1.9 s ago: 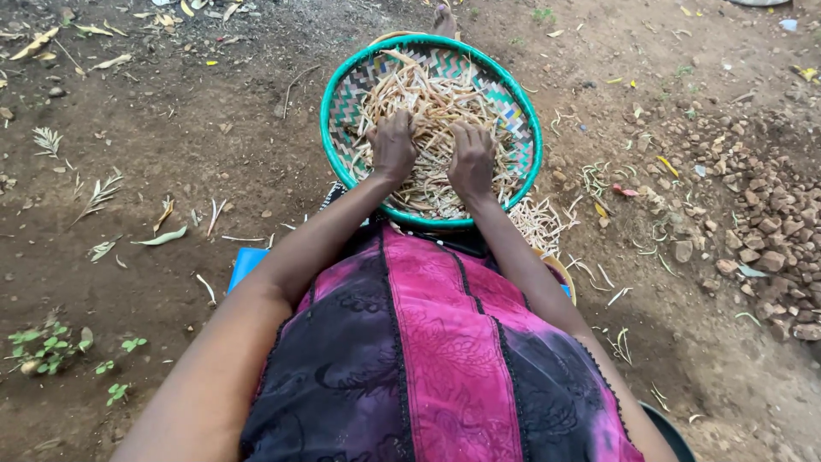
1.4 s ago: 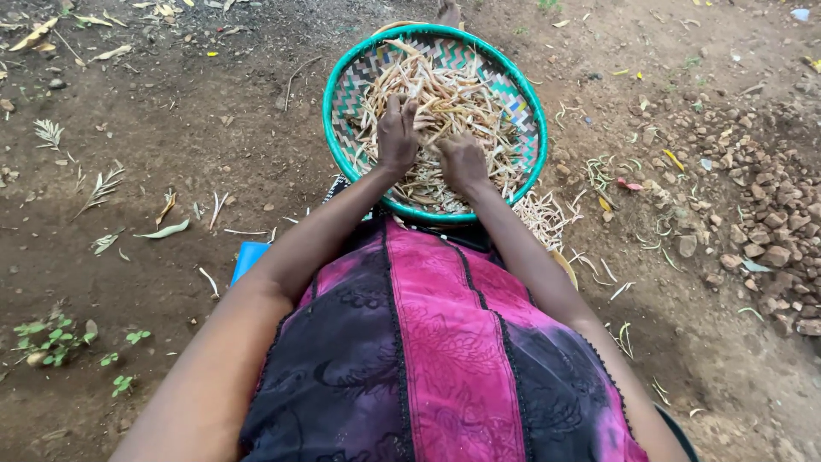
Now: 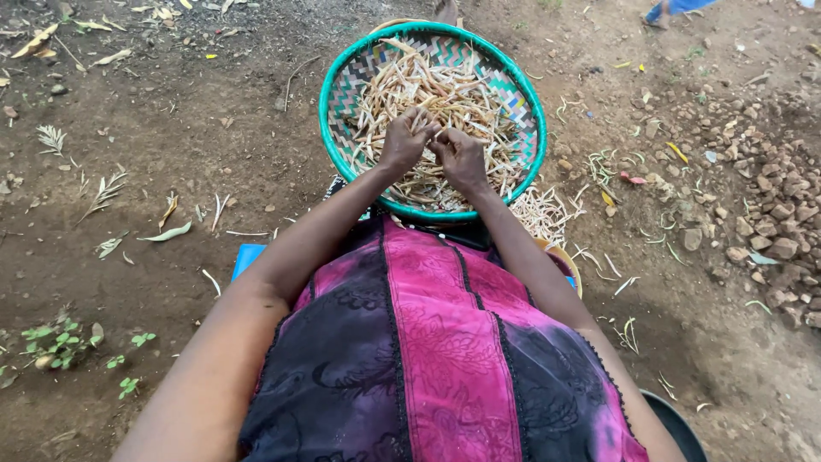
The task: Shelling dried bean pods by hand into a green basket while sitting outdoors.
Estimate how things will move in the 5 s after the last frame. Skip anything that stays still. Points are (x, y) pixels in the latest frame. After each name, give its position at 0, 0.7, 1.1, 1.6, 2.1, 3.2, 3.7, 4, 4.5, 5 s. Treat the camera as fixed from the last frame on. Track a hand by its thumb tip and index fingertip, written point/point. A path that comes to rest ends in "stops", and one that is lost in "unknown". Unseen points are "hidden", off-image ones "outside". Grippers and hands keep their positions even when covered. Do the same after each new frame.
dried bean pod: (434, 132) (435, 133) (432, 129) (439, 124) (441, 115) (441, 108) (461, 107) (450, 109) (440, 113) (442, 117)
left hand: (441, 125)/(436, 124) (440, 135)/(426, 138) (439, 137)/(435, 141) (442, 119)/(434, 121) (437, 115)/(429, 124) (439, 97)/(428, 99) (467, 101)/(463, 102) (453, 99)/(451, 102) (440, 104)/(437, 114) (449, 102)/(442, 116)
right hand: (431, 140)/(434, 147) (438, 138)/(440, 138) (443, 131)/(446, 118) (439, 136)/(446, 123) (442, 117)/(437, 121) (443, 119)/(442, 113) (460, 112)/(461, 113) (452, 109)/(450, 115) (440, 120)/(439, 118) (441, 126)/(439, 123)

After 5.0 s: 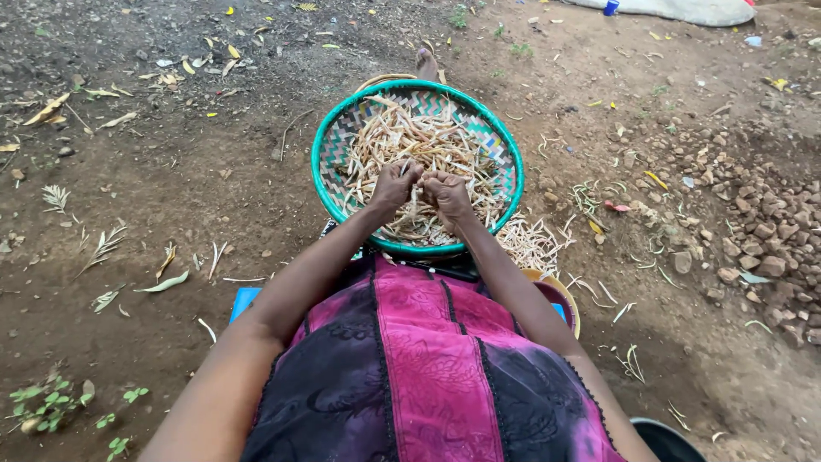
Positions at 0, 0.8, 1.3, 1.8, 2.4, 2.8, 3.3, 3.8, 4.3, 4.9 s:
left hand: (426, 164)/(421, 176) (417, 170)/(414, 179) (416, 180)/(410, 181) (416, 177)/(415, 182) (415, 184)/(412, 184) (421, 185)/(417, 181) stops

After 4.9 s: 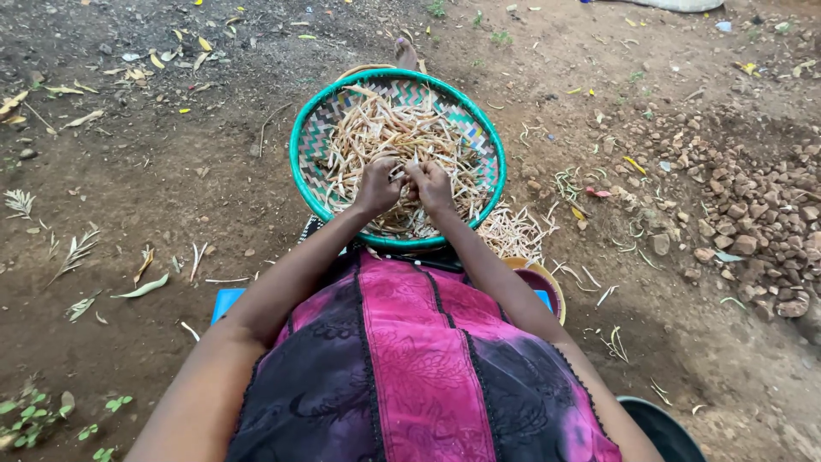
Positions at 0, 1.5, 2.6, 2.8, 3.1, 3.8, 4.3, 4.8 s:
handful of dried bean husks: hidden hidden (439, 127) (422, 147) (433, 135) (432, 150) (405, 153) (460, 132)
left hand: (409, 178)/(405, 176) (390, 147)/(391, 158) (382, 152)/(380, 155) (383, 153)/(382, 157) (384, 155)/(384, 159) (387, 157)/(386, 160) (416, 167)/(408, 160) (383, 164)/(391, 158)
right hand: (407, 164)/(409, 172) (406, 161)/(401, 153) (435, 117)/(439, 113) (405, 152)/(417, 151) (419, 140)/(423, 136) (420, 161)/(427, 158) (398, 153)/(409, 152) (441, 132)/(451, 136)

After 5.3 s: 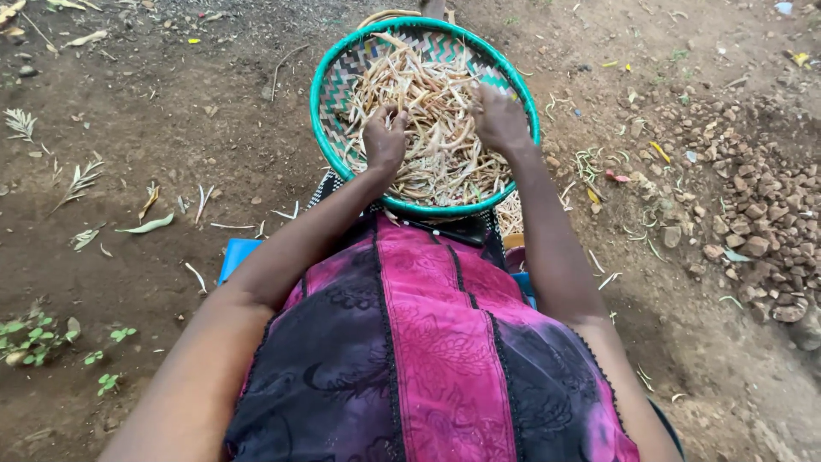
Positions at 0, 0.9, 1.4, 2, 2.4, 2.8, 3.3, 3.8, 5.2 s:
handful of dried bean husks: (480, 103) (428, 122) (466, 125) (461, 98) (463, 99) (414, 125) (422, 126) (682, 87) hidden
left hand: (404, 114)/(407, 109) (397, 111)/(400, 106) (402, 120)/(384, 97) (399, 106)/(404, 104) (399, 110)/(403, 105) (397, 115)/(405, 101) (412, 105)/(406, 85) (425, 130)/(428, 121) (432, 181)/(434, 175)
right hand: (475, 112)/(476, 104) (419, 135)/(427, 136) (455, 148)/(460, 138) (461, 110)/(460, 103) (452, 104)/(457, 98) (409, 127)/(406, 137) (422, 120)/(418, 112) (686, 53)/(708, 32) (472, 160)/(456, 153)

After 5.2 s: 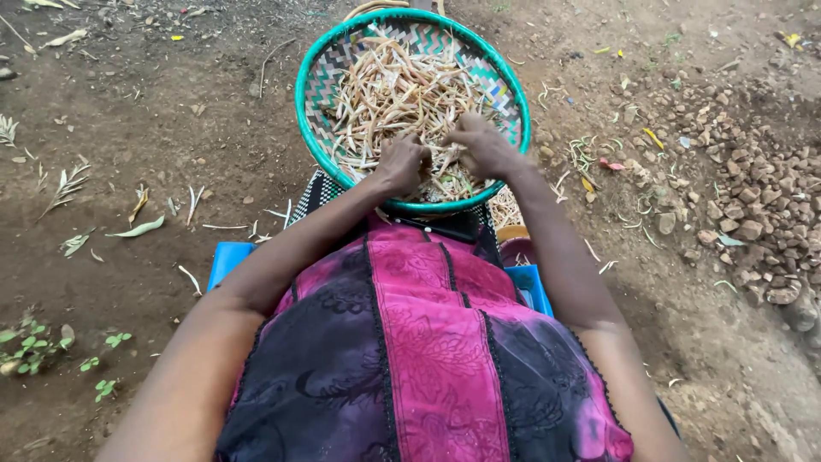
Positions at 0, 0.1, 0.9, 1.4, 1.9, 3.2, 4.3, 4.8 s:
bunch of dried bean pods: hidden hidden (486, 70) (465, 98) (430, 111) (437, 110) (492, 114) (492, 92)
left hand: (423, 175)/(425, 170) (424, 174)/(425, 167) (417, 126)/(418, 121) (408, 114)/(377, 86) (421, 121)/(415, 102) (424, 131)/(426, 121) (404, 119)/(412, 112) (406, 120)/(413, 115)
right hand: (462, 154)/(445, 147) (449, 160)/(446, 154) (465, 77)/(477, 81) (444, 110)/(455, 113) (427, 104)/(431, 128) (420, 111)/(423, 113) (485, 126)/(492, 128) (487, 97)/(491, 98)

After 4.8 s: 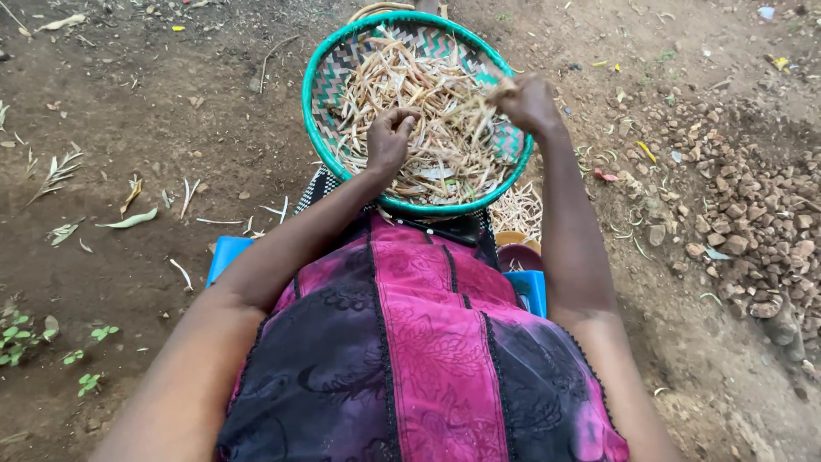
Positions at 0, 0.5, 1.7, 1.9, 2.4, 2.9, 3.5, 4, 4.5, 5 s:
bunch of dried bean pods: (496, 95) (463, 100) (458, 105) (428, 120) (429, 132) (437, 136) (435, 132) (424, 134) (454, 115) (438, 113)
left hand: (411, 119)/(418, 114) (440, 125)/(421, 104) (407, 117)/(405, 116) (415, 116)/(411, 115) (418, 119)/(416, 127) (419, 122)/(420, 116) (421, 118)/(414, 122) (414, 113)/(420, 114) (409, 114)/(419, 110) (405, 112)/(406, 110)
right hand: (492, 99)/(495, 101) (444, 101)/(446, 99) (449, 105)/(450, 102) (402, 131)/(408, 121) (415, 136)/(416, 132) (412, 133)/(416, 130) (424, 129)/(426, 129) (408, 134)/(410, 132) (447, 114)/(453, 96) (421, 122)/(428, 115)

